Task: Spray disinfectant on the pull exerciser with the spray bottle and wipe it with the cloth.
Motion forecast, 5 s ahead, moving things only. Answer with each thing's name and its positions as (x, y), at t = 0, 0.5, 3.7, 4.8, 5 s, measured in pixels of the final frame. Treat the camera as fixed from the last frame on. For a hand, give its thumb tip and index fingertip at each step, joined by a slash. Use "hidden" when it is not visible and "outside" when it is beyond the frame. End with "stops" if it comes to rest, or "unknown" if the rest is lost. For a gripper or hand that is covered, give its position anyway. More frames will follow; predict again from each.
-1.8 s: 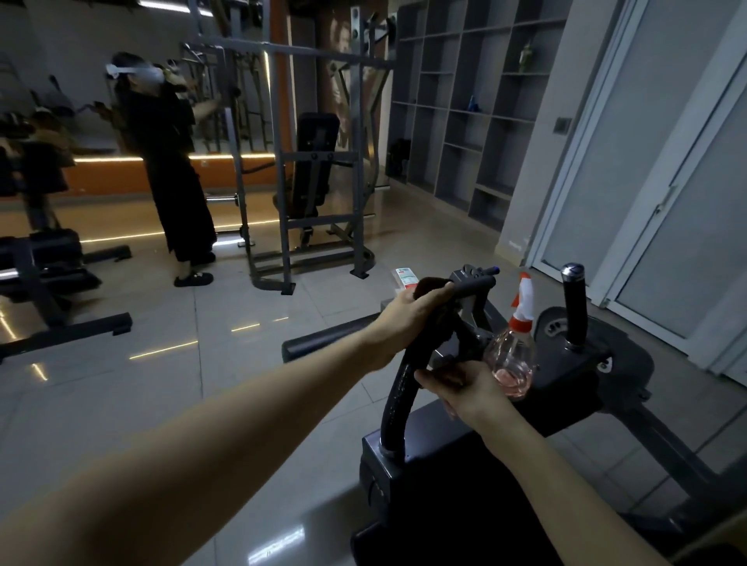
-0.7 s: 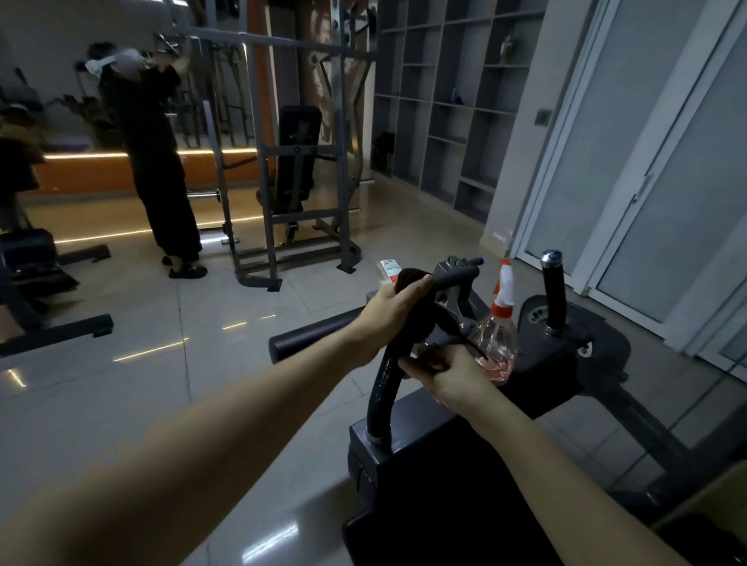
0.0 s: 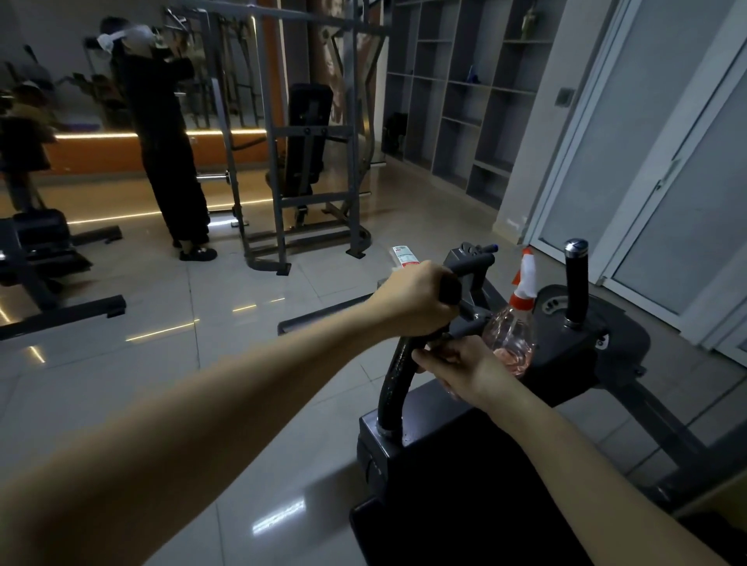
dark brown cloth: (448, 291) (418, 306) (416, 316) (420, 313) (424, 327)
left hand: (453, 304)/(453, 299) (433, 288)/(444, 300) (433, 293)/(436, 306) (388, 307)/(398, 315) (396, 311)/(403, 319)
right hand: (416, 351)/(419, 370) (416, 351)/(416, 364) (416, 353)/(415, 366) (404, 318)/(425, 289) (410, 346)/(413, 320)

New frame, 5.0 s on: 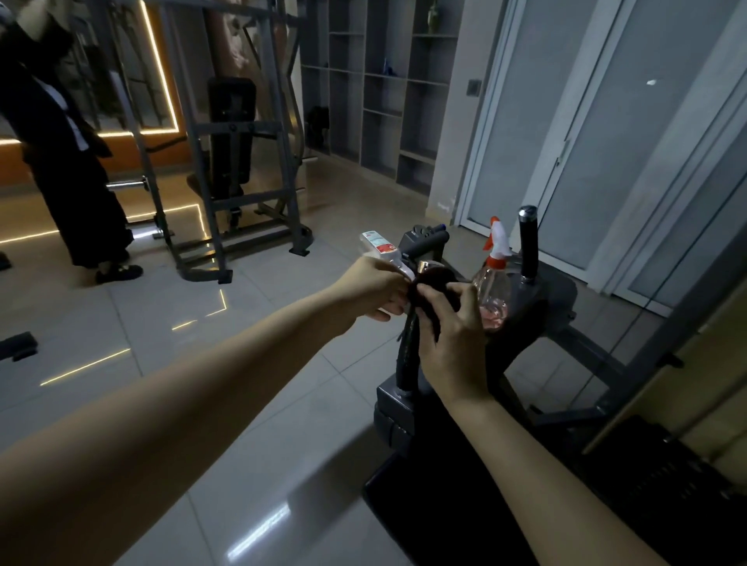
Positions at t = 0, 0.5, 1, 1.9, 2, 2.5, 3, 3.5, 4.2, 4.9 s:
dark brown cloth: (434, 291) (412, 394) (436, 320) (439, 328) (423, 368) (443, 288) (429, 353) (407, 372) (394, 288) (400, 333)
left hand: (405, 281)/(411, 288) (438, 280)/(421, 284) (429, 279)/(420, 281) (429, 280)/(419, 283) (429, 281)/(420, 281) (428, 281)/(419, 279) (430, 281)/(425, 278) (426, 282)/(418, 281) (402, 270)/(406, 254) (404, 354)/(406, 337)
right hand: (424, 309)/(423, 286) (402, 395)/(395, 378) (422, 332)/(423, 315) (427, 352)/(429, 335) (424, 374)/(423, 360) (440, 296)/(434, 274) (433, 342)/(432, 347) (428, 371)/(423, 375) (436, 242)/(425, 251) (430, 270)/(424, 262)

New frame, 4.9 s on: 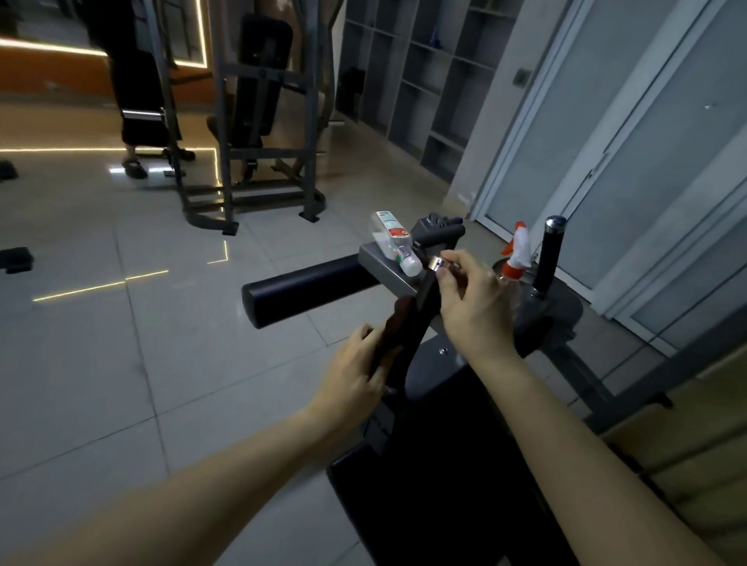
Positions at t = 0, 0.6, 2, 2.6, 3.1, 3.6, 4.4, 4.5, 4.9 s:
dark brown cloth: (397, 328) (413, 315) (396, 282) (379, 353) (394, 317) (419, 255) (394, 378) (402, 379) (478, 339)
left hand: (397, 351)/(403, 333) (424, 328)/(413, 285) (384, 286)/(412, 258) (360, 360)/(386, 350) (398, 315)/(411, 329) (430, 269)/(442, 266) (398, 402)/(398, 384) (401, 399)/(401, 384) (491, 349)/(485, 310)
right hand: (443, 268)/(438, 257) (446, 267)/(441, 251) (443, 269)/(443, 251) (443, 271)/(442, 254) (445, 268)/(446, 246) (461, 263)/(441, 251) (459, 269)/(442, 247) (468, 292)/(456, 268) (471, 321)/(453, 316)

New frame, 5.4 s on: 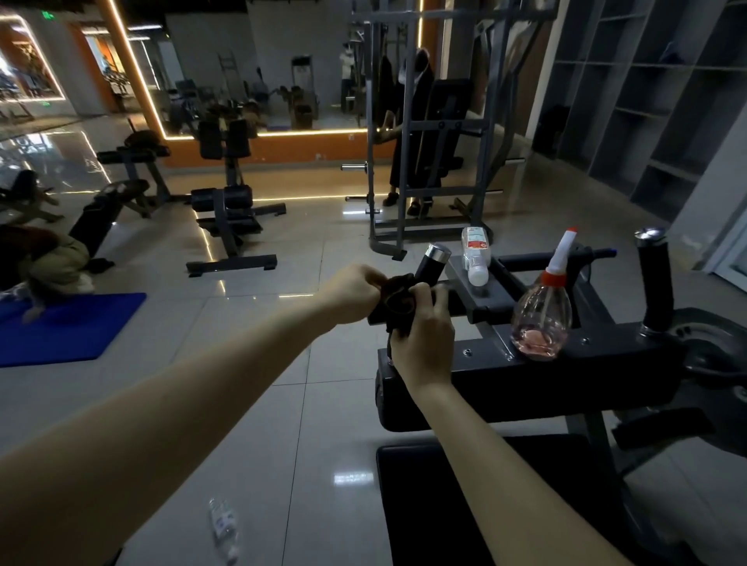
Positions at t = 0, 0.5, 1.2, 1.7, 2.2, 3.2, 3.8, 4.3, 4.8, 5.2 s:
dark brown cloth: (397, 305) (473, 246) (433, 323) (414, 351) (414, 355) (381, 390) (406, 365) (404, 364) (413, 358) (405, 360)
left hand: (385, 291)/(393, 289) (418, 298)/(418, 291) (421, 298)/(410, 295) (422, 298)/(412, 292) (421, 298)/(413, 293) (380, 369)/(380, 375) (373, 333)/(362, 338) (389, 363)/(400, 349) (398, 356)/(392, 354) (386, 366)/(403, 347)
right hand: (399, 325)/(407, 299) (456, 244)/(466, 231) (429, 311)/(426, 327) (417, 357)/(415, 352) (416, 367)/(416, 362) (381, 404)/(377, 374) (424, 357)/(431, 332) (432, 339)/(427, 336) (436, 326)/(426, 329) (436, 323)/(432, 331)

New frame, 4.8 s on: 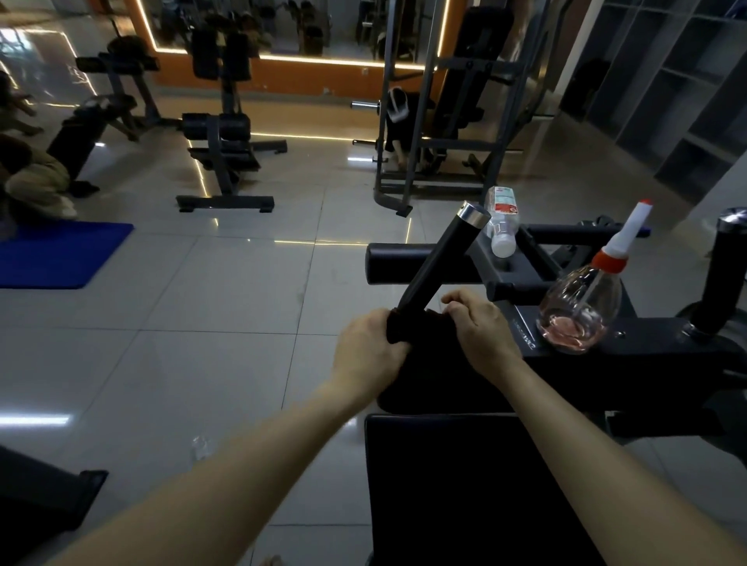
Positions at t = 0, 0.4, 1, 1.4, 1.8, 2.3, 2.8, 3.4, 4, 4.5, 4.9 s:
dark brown cloth: (421, 336) (412, 337) (428, 334) (428, 333) (406, 335) (380, 333) (398, 364) (413, 355) (426, 339) (417, 348) (384, 340)
left hand: (405, 332)/(397, 329) (389, 342)/(411, 321) (433, 327)/(429, 330) (426, 335)/(418, 334) (394, 339)/(400, 331) (378, 323)/(394, 314) (431, 355)/(417, 322) (443, 337)/(422, 338) (421, 327)/(409, 323) (423, 335)/(428, 328) (395, 335)/(404, 332)
right hand: (453, 302)/(440, 303) (455, 298)/(446, 306) (451, 303)/(448, 312) (453, 307)/(450, 317) (451, 309)/(449, 318) (447, 308)/(449, 320) (440, 312)/(445, 322) (439, 314)/(446, 323) (442, 312)/(448, 321) (447, 311)/(450, 323) (449, 312)/(451, 322)

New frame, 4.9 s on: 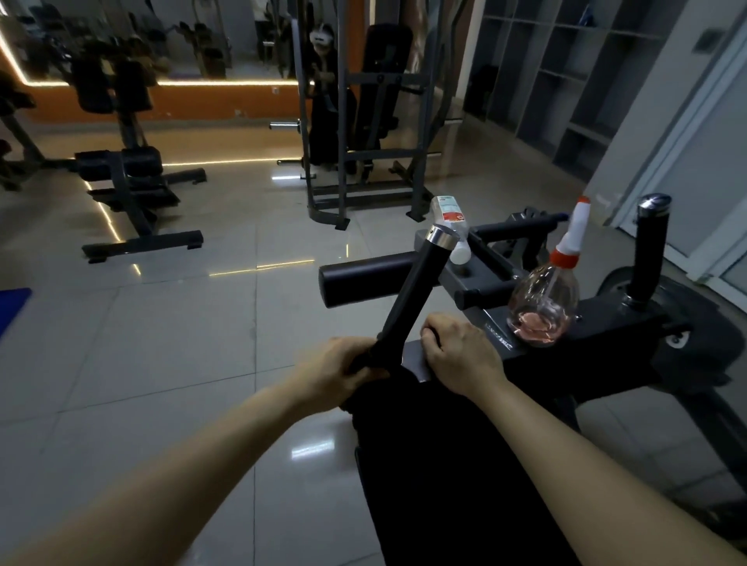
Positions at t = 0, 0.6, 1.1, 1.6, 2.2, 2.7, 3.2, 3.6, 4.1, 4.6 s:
dark brown cloth: (371, 373) (378, 349) (372, 350) (366, 301) (579, 262) (574, 244) (571, 231) (566, 238) (574, 241) (579, 287)
clear spray bottle with red and white nozzle: (546, 293) (546, 293) (546, 293) (546, 293) (546, 293) (541, 304) (632, 351) (630, 359) (645, 395) (659, 436)
left hand: (382, 366)/(389, 361) (381, 347)/(400, 342) (371, 349)/(388, 341) (374, 258)/(393, 254) (586, 276)/(599, 247) unknown
right hand: (428, 330)/(432, 340) (429, 341)/(424, 343) (425, 360)/(408, 342) (423, 366)/(413, 350) (618, 280)/(577, 289) (539, 228)/(569, 214) (651, 236)/(655, 256) (648, 250)/(654, 265) (658, 288)/(668, 303) (666, 341)/(684, 351)

